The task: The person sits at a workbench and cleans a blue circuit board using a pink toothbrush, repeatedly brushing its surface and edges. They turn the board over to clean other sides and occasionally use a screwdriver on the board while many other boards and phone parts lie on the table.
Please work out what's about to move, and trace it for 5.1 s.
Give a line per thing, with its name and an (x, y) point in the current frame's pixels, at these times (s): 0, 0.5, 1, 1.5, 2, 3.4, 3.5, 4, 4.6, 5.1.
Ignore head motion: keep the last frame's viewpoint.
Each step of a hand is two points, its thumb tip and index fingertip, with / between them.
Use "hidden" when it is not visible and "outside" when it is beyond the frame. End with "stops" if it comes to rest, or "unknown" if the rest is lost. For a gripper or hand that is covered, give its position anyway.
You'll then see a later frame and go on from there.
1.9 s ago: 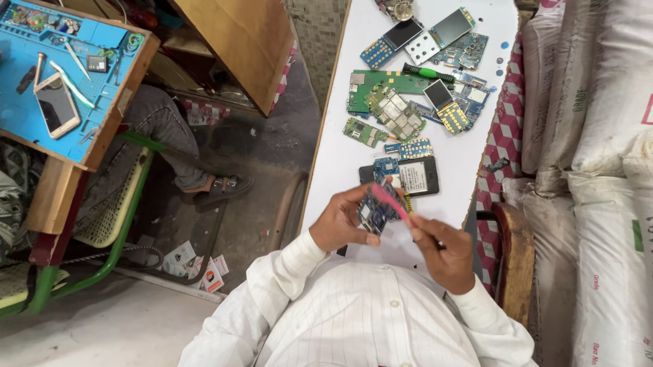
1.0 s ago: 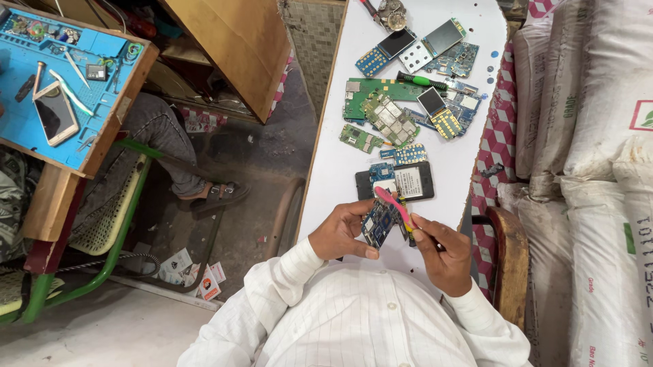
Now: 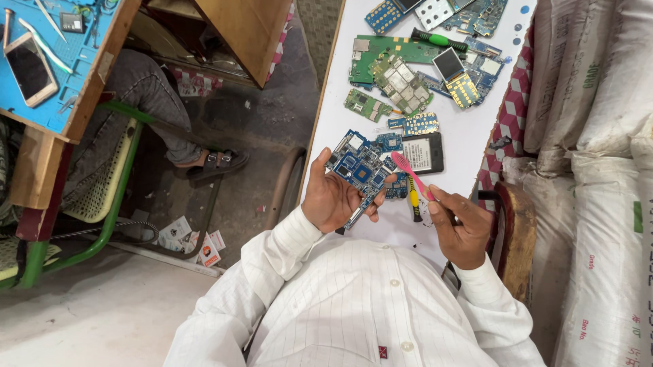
blue circuit board: (362, 170) (317, 163) (325, 161) (326, 153) (308, 145) (315, 137) (307, 137) (302, 157) (315, 162) (323, 173)
pink toothbrush: (419, 183) (346, 166) (349, 159) (335, 162) (336, 175) (368, 166) (362, 171) (346, 181) (332, 182) (334, 181)
left hand: (324, 148)/(382, 160) (294, 136)/(334, 157) (304, 142)/(337, 161) (301, 140)/(336, 158) (297, 162)/(323, 128) (310, 152)/(324, 119) (299, 150)/(316, 118) (281, 153)/(317, 153) (294, 158)/(324, 161) (305, 164)/(331, 172)
right hand: (431, 204)/(434, 187) (354, 178)/(355, 164) (354, 172)/(356, 160) (343, 176)/(341, 163) (344, 186)/(344, 174) (375, 178)/(376, 167) (371, 181)/(372, 171) (351, 192)/(352, 182) (340, 192)/(339, 182) (342, 190)/(342, 180)

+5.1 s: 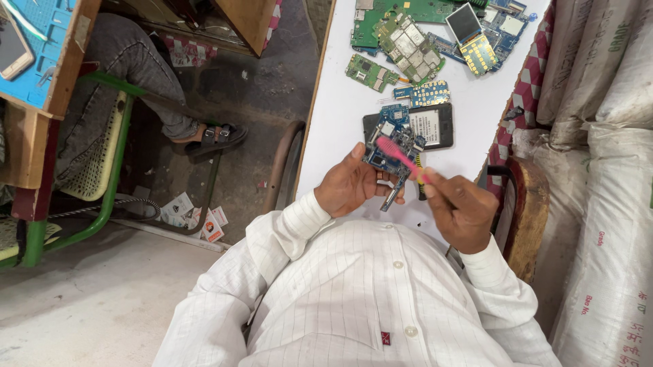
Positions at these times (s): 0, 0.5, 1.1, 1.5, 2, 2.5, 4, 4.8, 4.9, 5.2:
blue circuit board: (394, 154) (390, 164) (401, 179) (401, 188) (398, 194) (398, 194) (398, 193) (394, 195) stops
pink toothbrush: (413, 168) (431, 152) (414, 150) (414, 157) (410, 160) (411, 160) (409, 162) (405, 164) stops
left hand: (360, 139)/(406, 152) (356, 148)/(405, 158) (374, 177)/(398, 175) (367, 179)/(373, 177) (366, 182)/(368, 185) (365, 184)/(366, 187) (364, 183)/(371, 181) (363, 183)/(367, 184) stops
right hand: (428, 184)/(431, 166) (440, 171)/(443, 161) (420, 193)/(412, 203) (421, 206)/(415, 218) (417, 212)/(420, 226) (416, 213)/(418, 226) (419, 211)/(417, 225) (416, 213)/(418, 228) (415, 214)/(418, 229) (418, 213)/(412, 226)

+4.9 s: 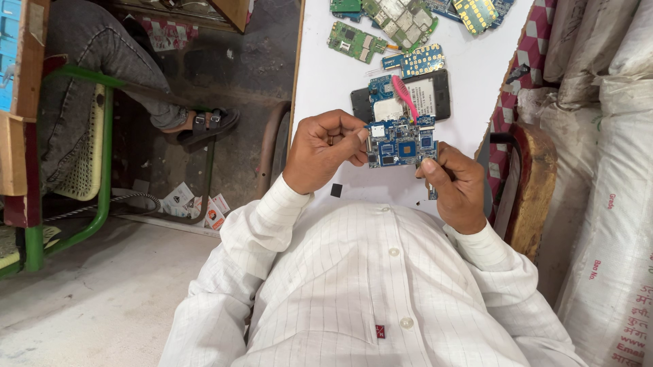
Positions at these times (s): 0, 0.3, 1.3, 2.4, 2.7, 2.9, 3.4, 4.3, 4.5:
blue circuit board: (401, 144) (399, 143) (405, 156) (408, 151) (408, 152) (406, 152) (403, 157) (388, 143) (376, 135)
pink toothbrush: (411, 107) (411, 107) (401, 123) (421, 114) (419, 115) (419, 115) (412, 122) (398, 176) (395, 181)
left hand: (363, 133)/(368, 134) (360, 131)/(365, 132) (401, 158)/(409, 138) (362, 147)/(370, 137) (369, 153)/(375, 144) (370, 155)/(374, 137) (388, 195)/(378, 125) (379, 178)/(354, 119) (369, 174)/(339, 113)
right hand: (428, 163)/(432, 181) (431, 161)/(424, 178) (418, 178)/(413, 189) (441, 172)/(428, 188) (440, 172)/(429, 189) (440, 172)/(429, 189) (439, 174)/(427, 192) (417, 195)/(416, 175) (417, 201)/(412, 182)

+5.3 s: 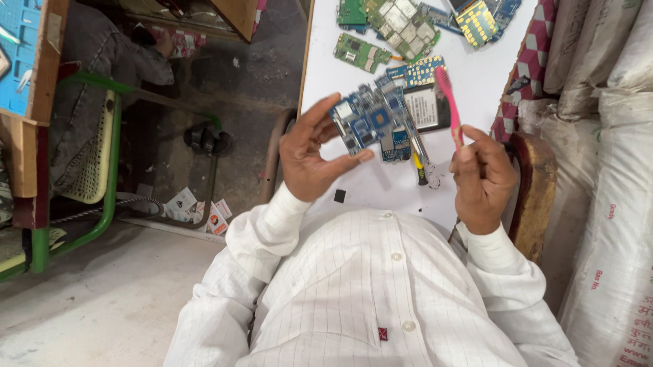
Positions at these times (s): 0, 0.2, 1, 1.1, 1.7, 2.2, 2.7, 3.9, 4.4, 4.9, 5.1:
blue circuit board: (371, 117) (394, 134) (393, 189) (391, 191) (381, 160) (391, 152) (402, 130) (440, 101) (441, 93) (398, 49) (415, 54)
pink toothbrush: (455, 122) (436, 125) (443, 158) (440, 159) (456, 161) (436, 147) (454, 137) (478, 107) (510, 100) (549, 109) (515, 136)
left hand: (369, 155)/(341, 94) (385, 175)/(362, 112) (365, 237)/(415, 153) (357, 236)/(416, 157) (333, 134)/(418, 150) (370, 109)/(431, 134) (378, 118)/(432, 120) (444, 162)/(451, 54) (452, 164)/(446, 31) (340, 48)/outside (360, 54)/outside
right hand: (458, 154)/(460, 133) (446, 166)/(453, 132) (441, 203)/(453, 163) (439, 204)/(450, 167) (477, 172)/(473, 166) (455, 151)/(452, 139) (470, 143)/(472, 133) (499, 129)/(496, 113) (530, 124)/(526, 105) (577, 130)/(564, 113) (544, 154)/(540, 134)

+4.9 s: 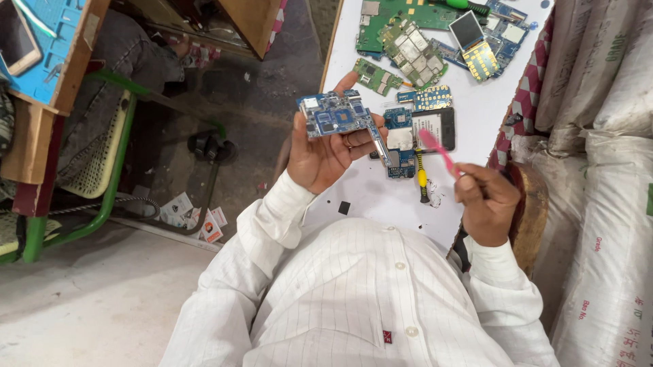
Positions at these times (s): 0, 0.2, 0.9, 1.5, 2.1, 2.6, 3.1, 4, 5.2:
blue circuit board: (337, 114) (347, 119) (377, 130) (391, 152) (398, 164) (407, 168) (408, 169) (379, 125) (400, 136)
pink toothbrush: (448, 161) (426, 178) (406, 184) (410, 180) (424, 160) (431, 156) (426, 157) (405, 172) (431, 154)
left hand: (293, 114)/(353, 77) (304, 119)/(359, 80) (367, 175)/(377, 83) (393, 204)/(402, 114) (398, 213)/(412, 119) (405, 215)/(422, 129) (407, 218)/(419, 127) (392, 169)/(379, 87) (397, 167)/(404, 106)
right hand: (463, 178)/(459, 165) (444, 193)/(443, 178) (426, 200)/(422, 186) (427, 197)/(424, 185) (438, 182)/(436, 166) (442, 183)/(446, 159) (438, 186)/(439, 163) (421, 199)/(416, 179) (439, 186)/(441, 163)

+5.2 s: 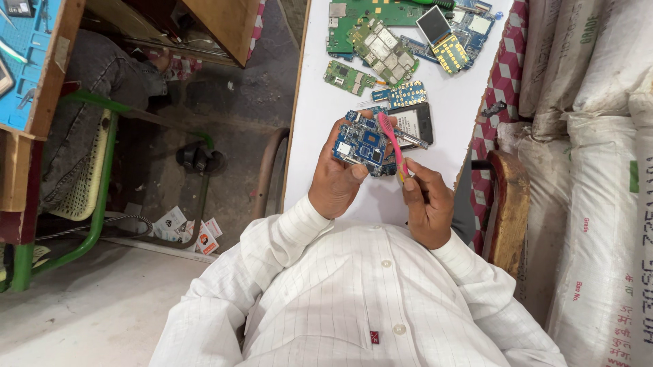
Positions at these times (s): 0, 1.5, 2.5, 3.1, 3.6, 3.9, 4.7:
blue circuit board: (363, 142) (346, 141) (342, 139) (376, 162) (380, 171) (374, 171) (421, 169)
pink toothbrush: (398, 154) (426, 165) (426, 195) (395, 196) (394, 200) (446, 146) (422, 136)
left hand: (360, 170)/(367, 115) (305, 144)/(373, 123) (302, 149)/(365, 115) (369, 200)/(380, 121) (368, 212)/(386, 132) (351, 198)/(388, 132) (379, 166)/(398, 159)
right hand: (407, 182)/(408, 161) (438, 184)/(432, 167) (437, 209)/(430, 192) (417, 209)/(415, 192) (415, 207)/(413, 192) (453, 182)/(456, 162) (445, 190)/(429, 204)

